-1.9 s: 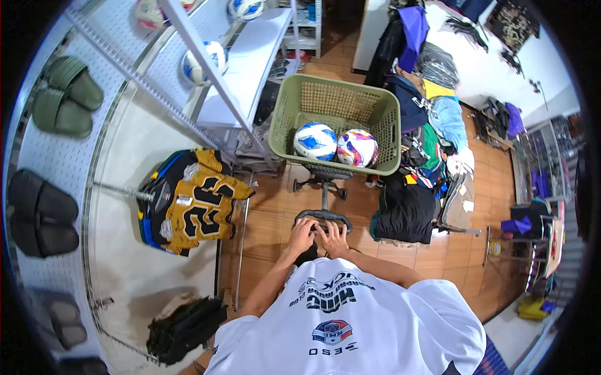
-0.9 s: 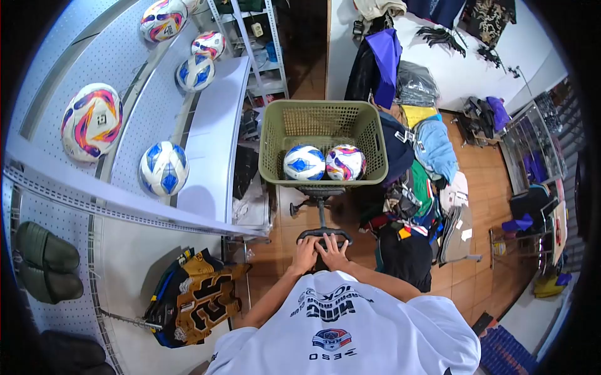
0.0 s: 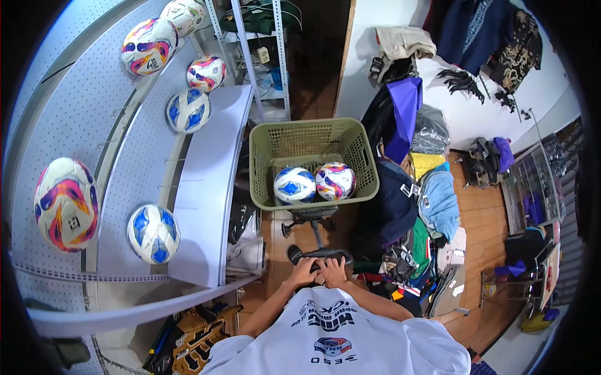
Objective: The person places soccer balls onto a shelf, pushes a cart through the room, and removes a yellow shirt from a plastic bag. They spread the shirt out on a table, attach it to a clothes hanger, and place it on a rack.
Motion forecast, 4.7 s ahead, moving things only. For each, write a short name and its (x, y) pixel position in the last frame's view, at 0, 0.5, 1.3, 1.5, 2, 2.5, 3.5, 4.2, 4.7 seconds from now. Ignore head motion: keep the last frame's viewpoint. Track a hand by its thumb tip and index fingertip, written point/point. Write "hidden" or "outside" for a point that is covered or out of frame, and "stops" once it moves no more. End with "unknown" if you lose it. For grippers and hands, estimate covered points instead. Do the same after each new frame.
green basket cart with black handle: (313, 171) (307, 147) (308, 130) stops
blue and white soccer ball: (295, 186) (295, 186) (294, 165) (294, 163) (283, 131) (183, 149) (167, 167) stops
white, pink and orange soccer ball: (335, 182) (335, 182) (335, 182) (335, 182) (335, 182) (335, 182) (335, 182) (330, 172) (323, 171)
left hand: (319, 272)/(317, 259) (308, 223)/(305, 217) (277, 160)/(274, 169) (274, 155)/(275, 165) (264, 131)/(258, 134) (174, 169)/(165, 173) (189, 175)/(174, 185) (322, 149)/(315, 151) (317, 139)/(308, 147)
right hand: (323, 279)/(319, 261) (317, 229)/(318, 218) (304, 145)/(312, 154) (303, 145)/(312, 155) (303, 121)/(306, 123) (198, 121)/(197, 121) (219, 145)/(222, 144) (350, 146)/(354, 152) (340, 137)/(343, 145)

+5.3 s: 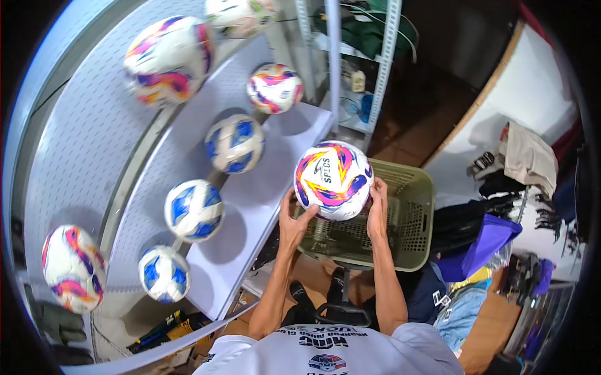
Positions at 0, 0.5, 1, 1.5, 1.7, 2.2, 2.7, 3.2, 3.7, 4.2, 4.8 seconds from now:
white, pink and orange soccer ball: (333, 180) (127, 192) (83, 187) (128, 200) (137, 200) (157, 177) (168, 222) (198, 262) (184, 286) (212, 280) (195, 290)
metal pegboard hook: (147, 143) (147, 143) (147, 143) (147, 143) (147, 143) (147, 143) (147, 143) (147, 143) (142, 138) (145, 122) (146, 127)
left hand: (316, 207)/(294, 189) (134, 254)/(107, 230) (99, 246)/(77, 229) (137, 260)/(103, 243) (148, 258)/(110, 244) unknown
right hand: (374, 187)/(371, 180) (163, 182)/(170, 150) (96, 156)/(106, 126) (170, 173)/(167, 154) (183, 174)/(177, 158) (188, 168)/(178, 156) (221, 199)/(211, 186) (157, 212)/(144, 197) (118, 180)/(114, 175) (106, 147)/(109, 145) (114, 148)/(117, 146)

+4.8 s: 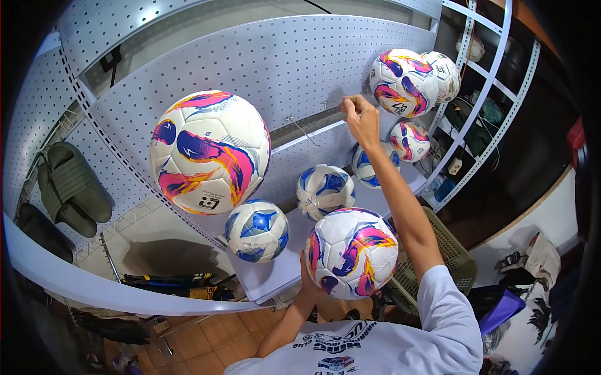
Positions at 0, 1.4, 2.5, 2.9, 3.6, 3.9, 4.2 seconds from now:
green basket cart with black handle: (435, 262) (435, 262) (435, 262) (431, 278) (409, 326) (384, 351) outside
white, pink and orange soccer ball: (351, 253) (353, 96) (338, 116) stops
left hand: (303, 257)/(324, 236) (309, 123)/(295, 108) (361, 239)/(359, 232) (367, 340)/(374, 324) (333, 363)/(336, 349) (305, 373)/(307, 361) outside/(276, 373)
right hand: (348, 101)/(345, 101) (414, 110)/(402, 89) (397, 235)/(397, 228) (372, 342)/(377, 341) (337, 367)/(348, 364) outside outside

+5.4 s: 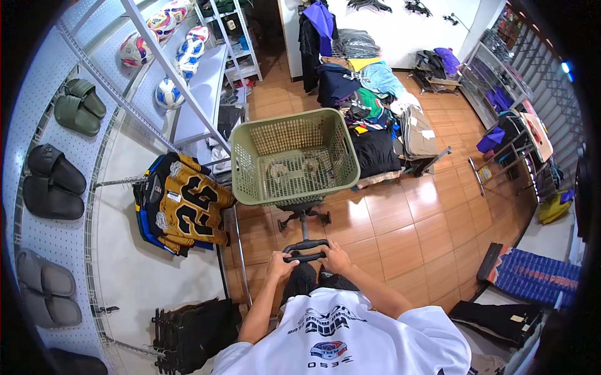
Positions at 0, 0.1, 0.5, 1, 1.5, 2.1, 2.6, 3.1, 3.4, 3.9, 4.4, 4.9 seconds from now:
green basket cart with black handle: (295, 166) (297, 179) (299, 206) (300, 233) (319, 263) (385, 262) (440, 245) (476, 218) (493, 203) (510, 183) (516, 163) (509, 135)
left hand: (297, 263)/(289, 256) (298, 275)/(290, 268) (293, 306)/(287, 297) (258, 311)/(259, 300) (231, 277)/(229, 259) (281, 251)/(280, 233) (350, 242)/(346, 225) (397, 220)/(398, 202) (433, 219)/(433, 201) (466, 206)/(464, 193) (487, 193)/(484, 184) (500, 178)/(495, 175)
right hand: (319, 261)/(322, 250) (321, 274)/(324, 264) (316, 307)/(320, 297) (278, 324)/(288, 315) (296, 304)/(300, 298) (336, 309)/(341, 303) (375, 308)/(377, 304) (424, 261)/(428, 257) (446, 235)/(448, 235) (475, 220)/(476, 221) (495, 207)/(503, 213) (504, 187)/(506, 191)

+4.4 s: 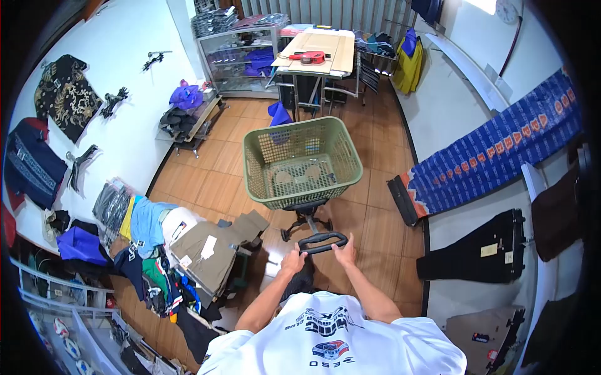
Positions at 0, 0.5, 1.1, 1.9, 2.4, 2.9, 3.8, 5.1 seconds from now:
green basket cart with black handle: (302, 171) (270, 140) (232, 131) (181, 134) (160, 139) (147, 136) (139, 136) (139, 135)
left hand: (307, 254)/(295, 243) (308, 199)/(300, 202) (283, 157)/(277, 162) (225, 134)/(222, 139) (194, 138)/(191, 141) (166, 146)/(165, 147) (156, 146)/(154, 146) (155, 144)/(150, 148)
right hand: (335, 243)/(352, 232) (328, 185)/(337, 180) (295, 142)/(302, 137) (232, 121)/(233, 116) (199, 124)/(204, 120) (174, 130)/(179, 125) (163, 126)/(168, 123) (159, 124)/(166, 121)

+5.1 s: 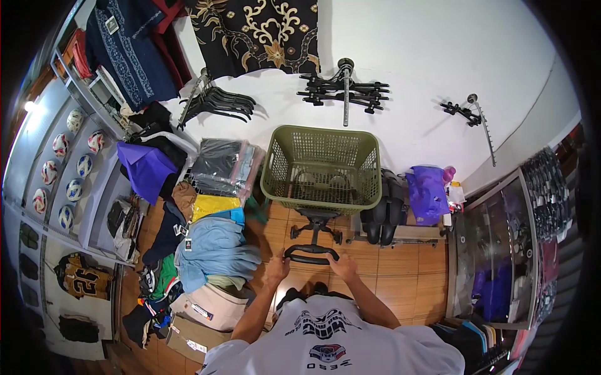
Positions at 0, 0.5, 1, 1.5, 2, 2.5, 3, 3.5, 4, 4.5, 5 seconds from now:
yellow shirt in plastic bag: (215, 205) (215, 205) (215, 205) (215, 205) (215, 205) (215, 205) (221, 209) (206, 194) (215, 186) (335, 268) outside
left hand: (288, 259)/(282, 248) (288, 259)/(280, 249) (293, 264)/(287, 251) (285, 269)/(277, 257) (239, 256)/(233, 250) (204, 218)/(200, 217) (205, 215)/(196, 210) (195, 201)/(192, 199) (200, 191)/(199, 186) (308, 261)/(314, 255) outside
right hand: (326, 255)/(343, 252) (325, 252)/(341, 250) (326, 253)/(340, 250) (309, 254)/(317, 243) (256, 249)/(259, 243) (243, 243)/(248, 241) (261, 257)/(268, 258) (268, 268)/(275, 271) (254, 263)/(258, 263) (356, 312)/(365, 298) outside

